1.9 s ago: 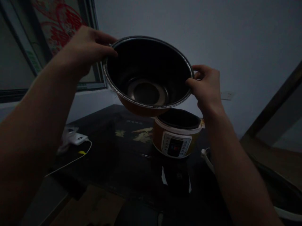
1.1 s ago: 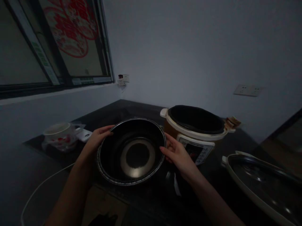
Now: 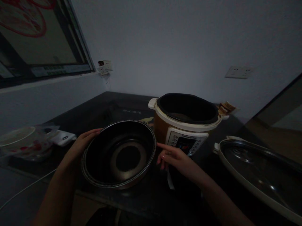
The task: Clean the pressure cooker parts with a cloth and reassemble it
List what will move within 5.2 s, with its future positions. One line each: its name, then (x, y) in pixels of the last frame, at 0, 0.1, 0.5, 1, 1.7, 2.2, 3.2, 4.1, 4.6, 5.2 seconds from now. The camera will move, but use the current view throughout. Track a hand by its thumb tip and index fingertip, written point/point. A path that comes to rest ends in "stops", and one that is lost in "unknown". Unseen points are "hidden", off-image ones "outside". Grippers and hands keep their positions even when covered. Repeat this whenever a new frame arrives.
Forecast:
black inner cooker pot: (119, 155) (119, 155) (119, 153) (121, 155) (122, 172) (123, 169) (121, 188) (129, 194) (131, 184) (133, 203)
dark cloth with white edge: (182, 182) (182, 182) (186, 179) (185, 180) (180, 185) (175, 181) (176, 173) outside (155, 156) (108, 203)
left hand: (105, 132)/(107, 130) (103, 131)/(106, 130) (96, 155)/(95, 145) (100, 170)/(95, 149) (93, 208)/(67, 179) (98, 195)/(71, 174) (114, 146)/(128, 131) (129, 151)/(144, 138) (130, 142)/(143, 133) (139, 160)/(154, 145)
right hand: (159, 155)/(153, 143) (174, 161)/(166, 155) (197, 181)/(193, 169) (191, 183)/(193, 181) (169, 188)/(169, 173) (161, 185)/(170, 164) (169, 176)/(171, 159) outside/(100, 212) (152, 167)/(148, 155) (102, 202)/(95, 181)

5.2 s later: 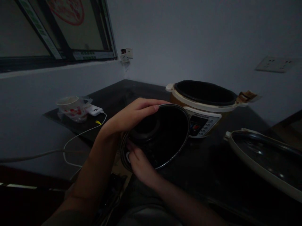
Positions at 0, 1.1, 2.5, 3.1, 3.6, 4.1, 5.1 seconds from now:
black inner cooker pot: (156, 137) (159, 135) (153, 131) (156, 132) (159, 133) (161, 134) (159, 135)
dark cloth with white edge: (130, 153) hidden (126, 137) (138, 121) (135, 123) (133, 146) (176, 117)
left hand: (164, 109)/(174, 105) (165, 104)/(172, 101) (152, 101)/(160, 97) (151, 93)/(167, 97) (155, 97)/(170, 99) (164, 108)/(175, 100) (170, 105)/(177, 101)

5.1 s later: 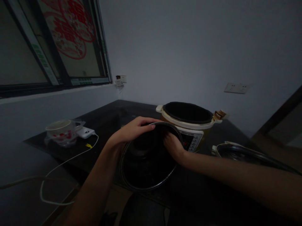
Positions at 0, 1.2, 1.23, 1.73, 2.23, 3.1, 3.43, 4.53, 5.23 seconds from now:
dark cloth with white edge: (167, 135) (171, 147) (171, 143) (171, 134) (133, 172) (166, 132) (159, 141) (139, 167) (155, 127)
left hand: (158, 128)/(164, 123) (157, 126)/(163, 122) (157, 126)/(163, 122) (155, 123)/(161, 121) unknown
right hand: (165, 142)/(155, 134) (170, 160)/(164, 150) (171, 157)/(163, 148) (171, 150)/(158, 141) (131, 169)/(123, 160) (171, 129)/(162, 120) unknown

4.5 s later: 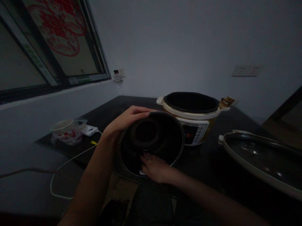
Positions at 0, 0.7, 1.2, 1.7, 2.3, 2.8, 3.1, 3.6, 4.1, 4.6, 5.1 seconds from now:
dark cloth with white edge: (143, 161) (155, 120) (171, 146) (158, 141) (136, 131) (165, 121) (151, 120) (133, 158) (162, 132) (134, 131) (151, 149)
left hand: (153, 115)/(159, 112) (153, 116)/(159, 113) (151, 112)/(161, 114) (152, 112)/(162, 115) (151, 111)/(162, 114) (150, 111)/(160, 113) (149, 111)/(158, 113) (152, 114)/(160, 113) (151, 115)/(159, 112) (148, 115)/(153, 110) (147, 114)/(152, 109)
right hand: (141, 166)/(139, 155) (166, 128)/(146, 134) (170, 152)/(163, 149) unknown

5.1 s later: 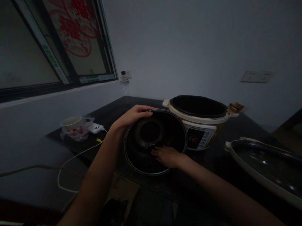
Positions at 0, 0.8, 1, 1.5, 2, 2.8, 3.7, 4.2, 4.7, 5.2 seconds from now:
dark cloth with white edge: (155, 151) (170, 131) (162, 149) (137, 141) (152, 126) (144, 142) (147, 148) (158, 130) (154, 147) (140, 150)
left hand: (155, 116)/(160, 111) (154, 114)/(159, 110) (153, 114)/(158, 109) (150, 112)/(154, 108) (151, 113)/(156, 109) (155, 118)/(161, 112) stops
right hand: (157, 158)/(150, 154) (166, 139)/(162, 132) (158, 155)/(156, 152) (138, 155)/(132, 144) (145, 134)/(148, 119) (148, 157)/(140, 145) (151, 158)/(139, 153) (153, 137)/(153, 122) (141, 159)/(150, 144) (137, 151)/(131, 151)

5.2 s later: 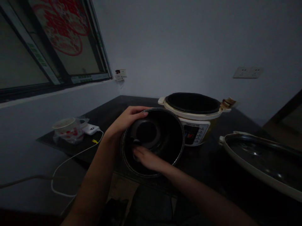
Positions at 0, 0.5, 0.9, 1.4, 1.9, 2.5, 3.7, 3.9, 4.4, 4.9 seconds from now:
dark cloth with white edge: (136, 149) (163, 135) (146, 126) (159, 134) (143, 153) (156, 131) (144, 128) (138, 129) (157, 133) (135, 136)
right hand: (134, 149)/(128, 150) (160, 142)/(157, 140) (146, 126)/(140, 121) (159, 139)/(156, 134) (141, 154)/(140, 146) (153, 128)/(155, 122) (141, 130)/(140, 121) (137, 136)/(133, 127) (155, 138)/(156, 128) (131, 145)/(128, 133)

